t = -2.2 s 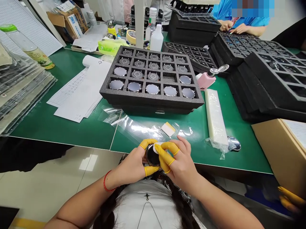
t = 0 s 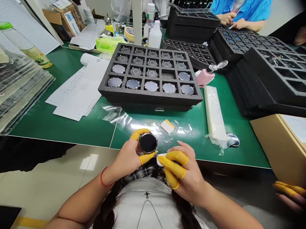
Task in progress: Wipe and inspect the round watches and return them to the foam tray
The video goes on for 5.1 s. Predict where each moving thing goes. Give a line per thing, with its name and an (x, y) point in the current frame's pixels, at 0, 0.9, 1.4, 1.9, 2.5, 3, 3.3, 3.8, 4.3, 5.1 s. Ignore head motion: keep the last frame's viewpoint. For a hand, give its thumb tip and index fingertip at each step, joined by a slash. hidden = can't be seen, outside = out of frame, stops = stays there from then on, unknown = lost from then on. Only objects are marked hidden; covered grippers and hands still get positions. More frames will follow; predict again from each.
round black watch with silver rim: (148, 143) (142, 137) (143, 137) (149, 148) (151, 152) stops
small white wiping cloth: (161, 160) (179, 127) stops
round translucent protective film: hidden hidden (152, 152) (159, 152) (152, 152) stops
left hand: (156, 153)/(150, 134) (151, 145)/(145, 131) (153, 145)/(145, 131) (155, 158)/(151, 138) (157, 160)/(155, 142) (156, 161)/(155, 142) stops
right hand: (170, 160)/(160, 157) (158, 148)/(155, 141) (159, 149)/(155, 152) (165, 147)/(169, 152) (157, 145)/(159, 150) stops

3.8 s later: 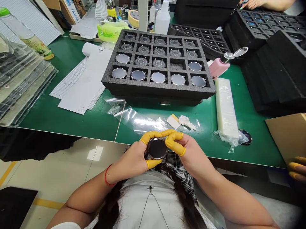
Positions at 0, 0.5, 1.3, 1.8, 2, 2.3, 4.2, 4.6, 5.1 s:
round black watch with silver rim: (157, 149) (158, 149) (157, 149) (156, 149) (157, 148) (160, 156) (175, 183) (176, 59) (176, 65)
clear film backing strip: hidden hidden hidden hidden hidden hidden hidden (140, 160) (142, 143)
left hand: (162, 159)/(161, 138) (163, 158)/(161, 139) (161, 159)/(161, 139) (161, 159)/(160, 138) (162, 160)/(162, 139) (165, 164)/(167, 145) (159, 201)/(160, 163) (137, 166)/(145, 147) (140, 143)/(147, 133)
right hand: (162, 144)/(166, 146) (164, 143)/(166, 146) (163, 142)/(166, 146) (166, 140)/(165, 139) (157, 153)/(156, 138) (156, 157)/(153, 156) (175, 168)/(169, 158) (177, 47)/(178, 48) (174, 62)/(171, 62)

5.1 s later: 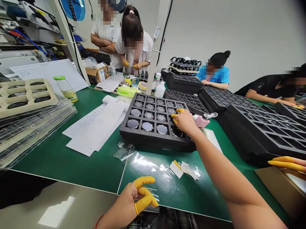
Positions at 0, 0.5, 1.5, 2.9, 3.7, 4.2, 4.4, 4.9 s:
round black watch with silver rim: (162, 118) (160, 117) (159, 204) (158, 195) (157, 189) (157, 194) (158, 195) (159, 196)
small white wiping cloth: (188, 170) (188, 170) (188, 170) (186, 168) (165, 195) (157, 203) (164, 211) (176, 186)
clear film backing strip: (152, 197) (154, 197) hidden hidden hidden hidden hidden (165, 222)
left hand: (152, 196)/(155, 183) (157, 191)/(157, 178) (170, 223)/(170, 197) (169, 211)/(160, 182) (166, 204)/(158, 178) (167, 213)/(162, 184) (168, 215)/(162, 184) (170, 214)/(163, 185)
right hand: (172, 117)/(170, 116) (164, 118)/(163, 114) (162, 200)/(154, 207) (188, 171)/(181, 167) (171, 202)/(160, 196) (165, 210)/(152, 207) (172, 213)/(161, 215) (181, 188)/(173, 187)

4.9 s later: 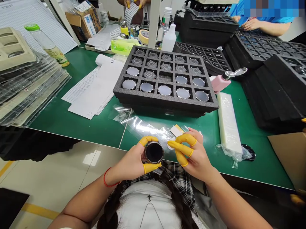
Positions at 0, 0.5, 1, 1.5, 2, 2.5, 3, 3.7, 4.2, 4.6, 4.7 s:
round black watch with silver rim: (154, 152) (154, 152) (151, 147) (147, 141) (145, 144) (146, 143) (139, 137) (152, 154) stops
small white wiping cloth: (171, 144) (161, 146) (157, 158) (176, 133) stops
round translucent protective film: hidden hidden hidden hidden hidden (157, 156) (164, 158) (152, 153) stops
clear film backing strip: (157, 170) hidden hidden hidden (155, 163) (155, 161) (150, 170) hidden hidden hidden hidden
left hand: (162, 165)/(159, 144) (161, 164)/(157, 142) (155, 159)/(153, 138) (156, 150)/(148, 132) (154, 154)/(145, 133) (155, 154)/(149, 136) (150, 145)/(142, 131) (159, 163)/(157, 143) stops
right hand: (177, 147)/(168, 145) (167, 151)/(156, 147) (164, 163)/(153, 159) (172, 151)/(168, 140) (158, 154)/(156, 139) (160, 153)/(158, 155) (172, 156)/(173, 160) (158, 147)/(159, 152) (158, 148)/(159, 152) (158, 148)/(157, 148) (158, 148)/(158, 149)

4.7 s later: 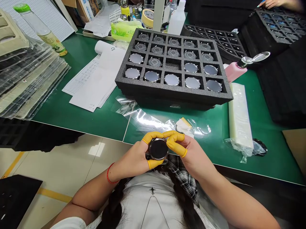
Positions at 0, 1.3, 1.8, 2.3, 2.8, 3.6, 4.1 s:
left hand: (165, 159)/(164, 138) (165, 160)/(164, 138) (165, 159)/(163, 137) (166, 161)/(166, 141) (162, 153)/(159, 136) (164, 154)/(160, 139) (165, 161)/(167, 141)
right hand: (166, 142)/(165, 143) (164, 145)/(167, 145) (166, 142)/(167, 139) (158, 144)/(163, 153) (156, 151)/(154, 147) (161, 152)/(157, 151) (160, 152)/(155, 145)

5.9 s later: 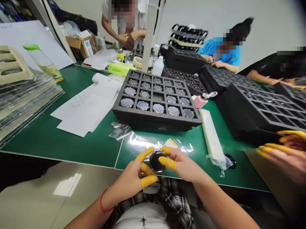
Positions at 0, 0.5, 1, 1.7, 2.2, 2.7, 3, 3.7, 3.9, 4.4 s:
round black watch with silver rim: (158, 162) (158, 95) stops
round black watch with silver rim: (144, 94) (144, 94) (144, 94) (132, 139) (151, 175) (158, 169) (154, 171) (147, 166) (150, 165) (152, 167)
small white wiping cloth: (173, 148) (173, 148) (173, 148) (173, 148) (173, 148) (173, 148) (173, 148) (170, 145) (170, 149) (150, 175)
clear film backing strip: (151, 186) (148, 162) (148, 167) (148, 174) hidden hidden hidden hidden hidden hidden
left hand: (156, 177)/(152, 149) (152, 165)/(154, 153) (150, 170)/(156, 158) (146, 161)/(144, 149) unknown
right hand: (158, 157)/(159, 161) (159, 90)/(160, 90) (154, 92)/(153, 92) (141, 137)/(134, 135) (156, 176)/(151, 174) (163, 167)/(156, 167) (158, 170)/(155, 178) (171, 151)/(166, 147) (173, 154)/(167, 151) (159, 178)/(149, 176)

